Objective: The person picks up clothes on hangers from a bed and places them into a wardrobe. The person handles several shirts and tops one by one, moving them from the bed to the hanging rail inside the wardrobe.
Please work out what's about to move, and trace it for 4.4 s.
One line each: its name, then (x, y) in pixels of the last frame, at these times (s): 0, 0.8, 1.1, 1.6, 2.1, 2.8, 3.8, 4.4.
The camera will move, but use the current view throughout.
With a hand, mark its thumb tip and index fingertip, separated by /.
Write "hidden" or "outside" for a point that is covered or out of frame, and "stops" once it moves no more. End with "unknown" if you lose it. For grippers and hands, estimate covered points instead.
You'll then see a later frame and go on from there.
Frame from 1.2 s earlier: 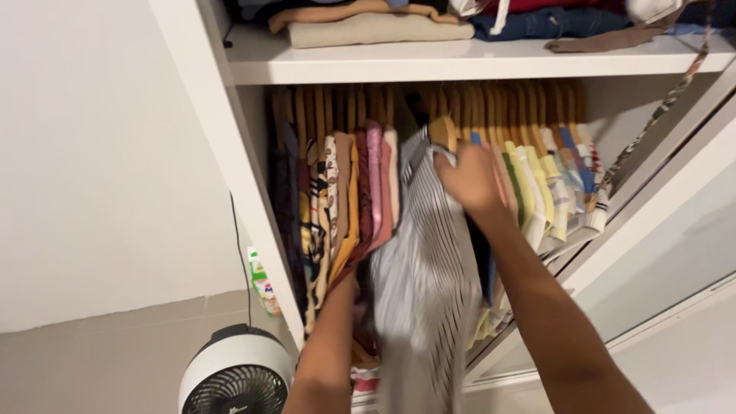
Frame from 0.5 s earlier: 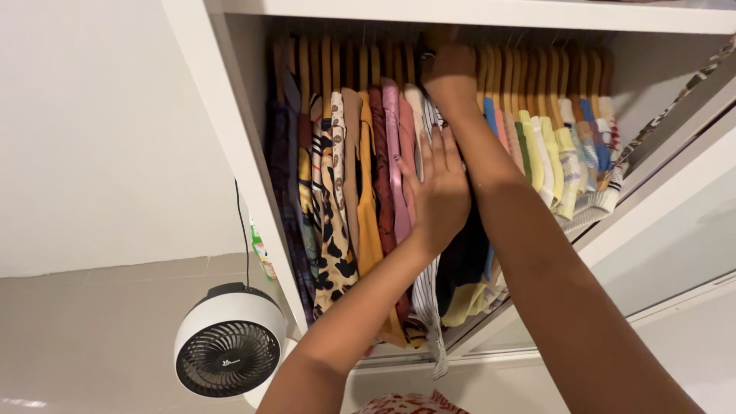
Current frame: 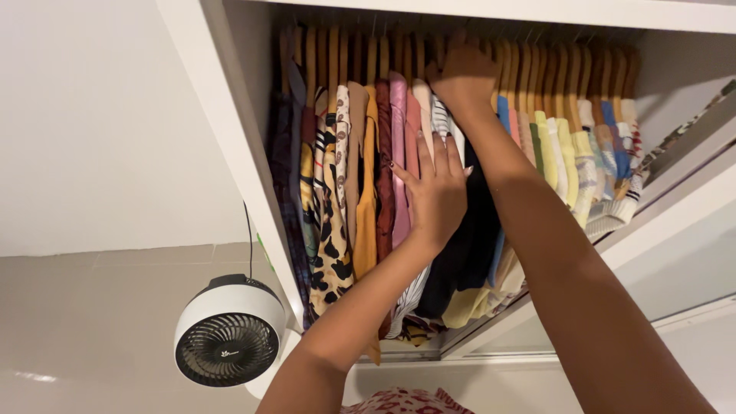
bunch of patterned, orange and pink clothes on hangers: (345, 195) (372, 202) (374, 200) (382, 187) (384, 220) hidden hidden hidden
left hand: (466, 168)/(445, 136) (346, 56)/(294, 31) (358, 59)/(295, 33) (375, 36)/(325, 15) (366, 195)/(322, 166) unknown
right hand: (436, 63)/(459, 36) (379, 46)/(397, 18) (366, 74)/(385, 53) (390, 54)/(404, 67) (432, 179)/(450, 126) outside unknown

